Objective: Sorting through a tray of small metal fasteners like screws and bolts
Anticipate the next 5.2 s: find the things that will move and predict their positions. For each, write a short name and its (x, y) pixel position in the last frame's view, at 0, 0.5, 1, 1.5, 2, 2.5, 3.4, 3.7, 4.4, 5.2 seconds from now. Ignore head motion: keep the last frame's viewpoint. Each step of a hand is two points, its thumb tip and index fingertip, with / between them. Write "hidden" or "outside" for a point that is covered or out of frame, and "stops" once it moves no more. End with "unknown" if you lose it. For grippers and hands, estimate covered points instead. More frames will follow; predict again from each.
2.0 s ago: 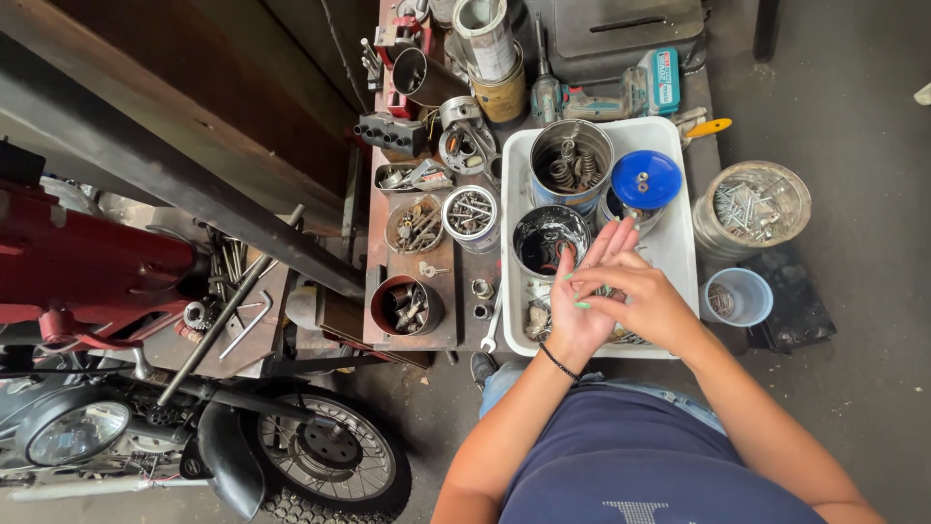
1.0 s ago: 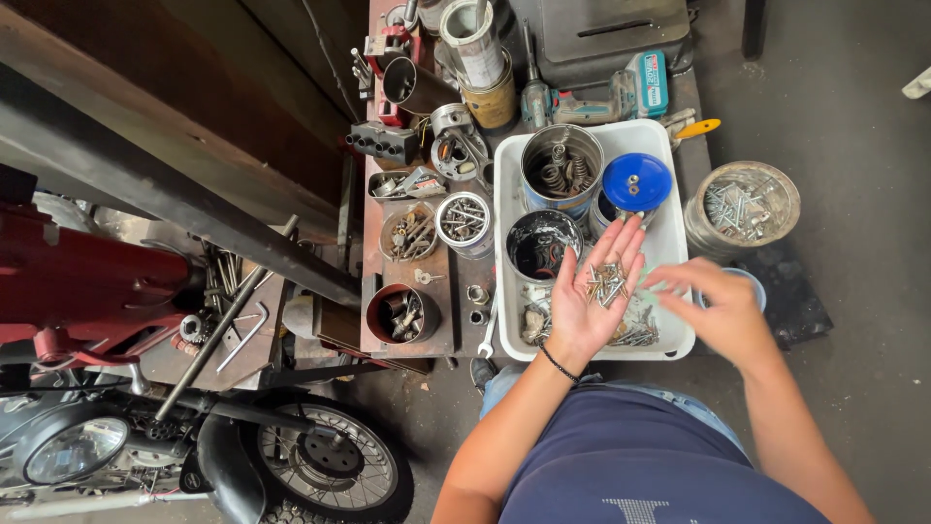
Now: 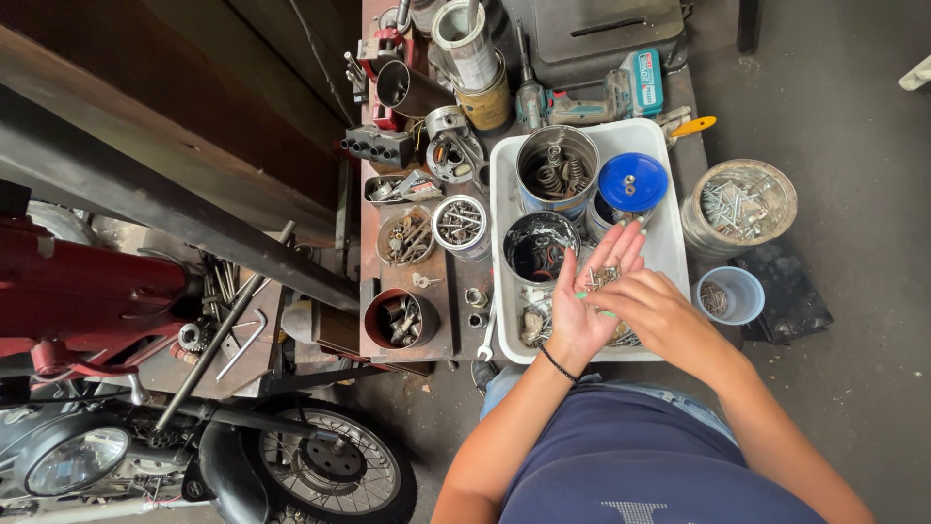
handful of small screws and bolts: (602, 279) (598, 285) (598, 287) (599, 285) (599, 282) (606, 283) (618, 296) stops
silver screw: (585, 297) (750, 191) hidden hidden hidden hidden hidden hidden hidden hidden
silver screw: hidden hidden hidden (614, 288) (716, 208) hidden hidden hidden hidden hidden
left hand: (570, 248)/(621, 227) (570, 250)/(613, 228) (570, 251)/(613, 231) (574, 248)/(615, 224) (575, 246)/(615, 222) (589, 248)/(624, 223) (606, 259)/(643, 247) (620, 260)/(661, 253) (618, 259)/(662, 250) (608, 258)/(642, 249)
right hand: (613, 308)/(587, 300) (768, 204)/(758, 177) (767, 211)/(775, 173) (623, 294)/(616, 275) (725, 220)/(728, 199) (662, 257)/(651, 240) (655, 285)/(623, 266) (672, 290)/(645, 262) (714, 276)/(694, 243) (636, 283)/(618, 260)

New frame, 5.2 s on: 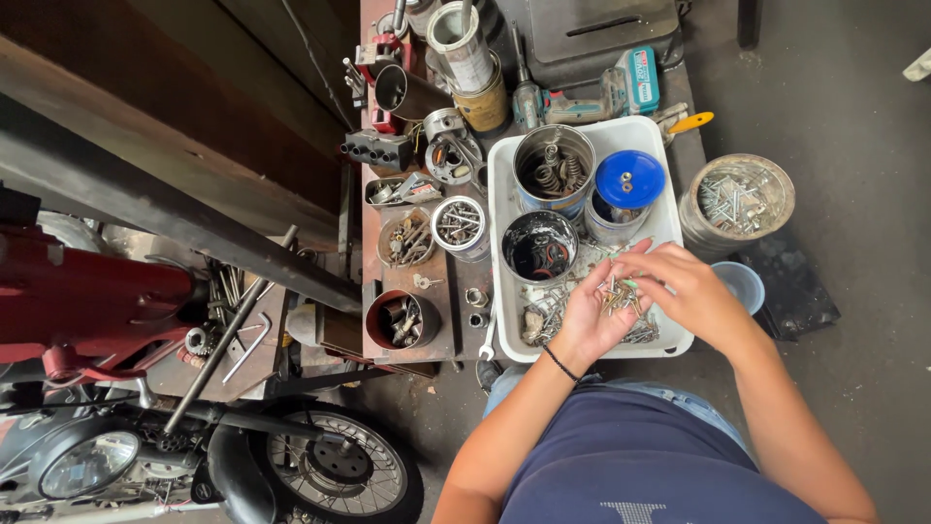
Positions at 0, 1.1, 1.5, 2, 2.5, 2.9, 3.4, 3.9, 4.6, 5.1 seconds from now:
handful of small screws and bolts: (618, 295) (601, 290) (596, 291) (598, 286) (580, 281) (562, 278) (574, 284) (577, 287) (571, 265) (574, 270)
silver screw: hidden hidden hidden hidden hidden (559, 270) (610, 252) (746, 211) hidden hidden
thin metal screw: hidden hidden hidden hidden hidden hidden hidden hidden (559, 283) (601, 271)
left hand: (606, 255)/(641, 245) (589, 253)/(623, 233) (577, 255)/(614, 233) (588, 248)/(623, 223) (570, 245)/(605, 220) (558, 241)/(595, 216) (564, 247)/(601, 225) (561, 252)/(596, 225) (558, 233)/(595, 208) (559, 233)/(597, 207)
right hand: (634, 279)/(615, 257) (637, 206)/(634, 162) (641, 182)/(638, 150) (613, 296)/(589, 294) (592, 290)/(560, 287) (574, 272)/(553, 252) (623, 258)/(622, 234) (736, 222)/(751, 184) (584, 289)/(563, 281) (606, 276)/(613, 240)

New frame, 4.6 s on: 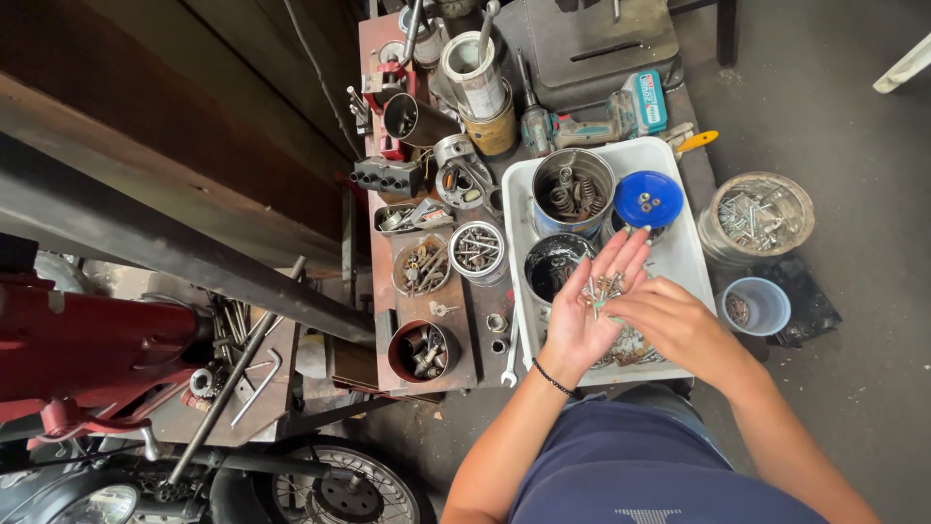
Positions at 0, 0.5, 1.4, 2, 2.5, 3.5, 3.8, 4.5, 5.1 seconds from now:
handful of small screws and bolts: (602, 290) (606, 295) (622, 302) (623, 308) (615, 314) (625, 304) (614, 310) (606, 305) (575, 306)
thin metal screw: (598, 310) (635, 295) (794, 273) hidden hidden hidden hidden hidden hidden
small metal fastener: hidden hidden hidden hidden hidden hidden hidden (596, 313) (406, 224)
left hand: (587, 258)/(623, 232) (589, 258)/(626, 232) (609, 260)/(655, 243) (606, 264)/(659, 250) (598, 266)/(652, 252) (607, 262)/(657, 247) (605, 264)/(654, 247) (591, 261)/(637, 240) (556, 275)/(580, 265)
right hand: (624, 315)/(602, 309) (640, 300)/(646, 264) (802, 268)/(824, 248) (720, 261)/(715, 246) (615, 328)/(603, 294) (713, 262)/(700, 243) (620, 315)/(603, 292) (611, 324)/(603, 297) (444, 242)/(415, 226)

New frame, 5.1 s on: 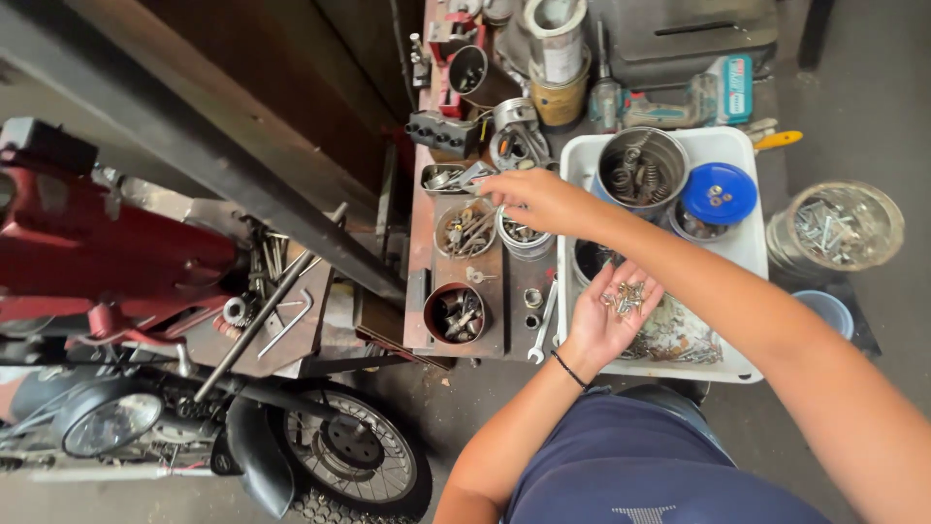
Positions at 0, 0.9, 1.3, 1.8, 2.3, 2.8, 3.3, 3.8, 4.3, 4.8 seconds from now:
handful of small screws and bolts: (624, 297) (634, 290) (665, 302) (693, 303) (698, 299) (706, 298) (686, 300) (698, 289) (698, 300) (706, 299)
small screw: hidden hidden hidden (710, 294) (863, 287) hidden hidden hidden hidden hidden
silver screw: hidden hidden hidden hidden hidden hidden hidden (678, 295) (713, 286) (902, 224)
left hand: (609, 262)/(638, 256) (616, 248)/(657, 243) (656, 257)/(705, 257) (699, 258)/(747, 256) (692, 254)/(744, 244) (693, 253)/(753, 246) (691, 253)/(743, 246) (692, 255)/(747, 246) (680, 252)/(741, 244) (688, 253)/(749, 246)
right hand: (506, 210)/(480, 190) (663, 275)/(641, 252) (704, 294)/(683, 265) (734, 298)/(725, 284) (874, 302)/(878, 271) (813, 300)/(826, 275) (700, 303)/(689, 279) (705, 304)/(681, 298) (719, 301)/(732, 274) (916, 240)/(918, 212)

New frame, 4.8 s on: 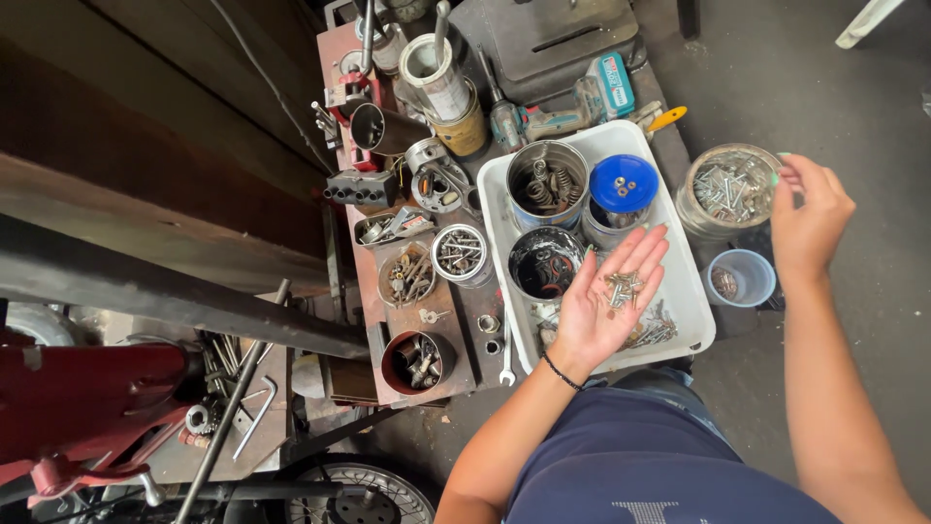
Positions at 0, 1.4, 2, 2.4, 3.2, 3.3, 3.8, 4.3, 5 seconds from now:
handful of small screws and bolts: (621, 288) (613, 281) (609, 281) (608, 282) (601, 289) (600, 289) (599, 291) (600, 283) (596, 283)
left hand: (593, 250)/(643, 230) (577, 252)/(628, 228) (565, 254)/(618, 227) (563, 256)/(617, 228) (558, 256)/(611, 224) (559, 256)/(610, 224) (560, 256)/(609, 224) (556, 254)/(606, 220) (551, 253)/(599, 219)
right hand: (790, 183)/(783, 158) (638, 307)/(612, 298) (615, 319)/(590, 293) (614, 324)/(591, 293) (616, 320)/(600, 287) (613, 318)/(601, 283) (607, 316)/(594, 285) (613, 310)/(597, 295) (614, 310)/(609, 308)

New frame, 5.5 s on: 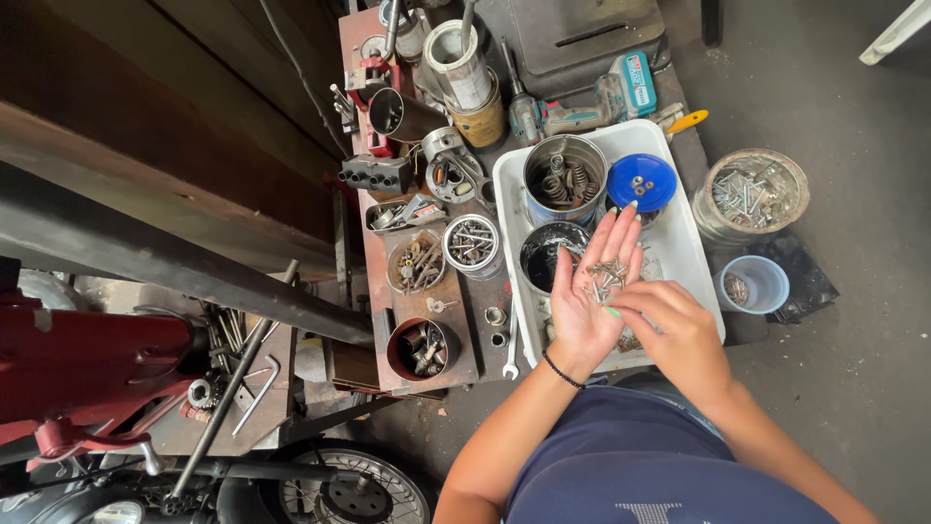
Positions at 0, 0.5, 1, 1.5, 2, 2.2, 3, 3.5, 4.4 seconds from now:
handful of small screws and bolts: (605, 278) (603, 280) (598, 280) (573, 301) (581, 281) (596, 282) (595, 283) (580, 281) (572, 272)
small metal bolt: hidden (604, 303) (611, 284) (411, 232) hidden hidden hidden hidden hidden
small metal fastener: hidden hidden hidden hidden hidden hidden (599, 271) (520, 194) hidden
left hand: (560, 246)/(612, 213) (564, 248)/(614, 218) (561, 243)/(613, 213) (549, 245)/(571, 247) (548, 248)/(582, 220) (556, 244)/(603, 211) (565, 242)/(611, 210) (545, 246)/(582, 219) (547, 240)/(573, 210)
right hand: (621, 305)/(611, 301) (615, 306)/(608, 288) (620, 296)/(619, 267) (433, 240)/(414, 233) (590, 242)/(575, 226) (623, 268)/(616, 254) (612, 275)/(605, 258) (532, 199)/(515, 161) (581, 192)/(562, 167)

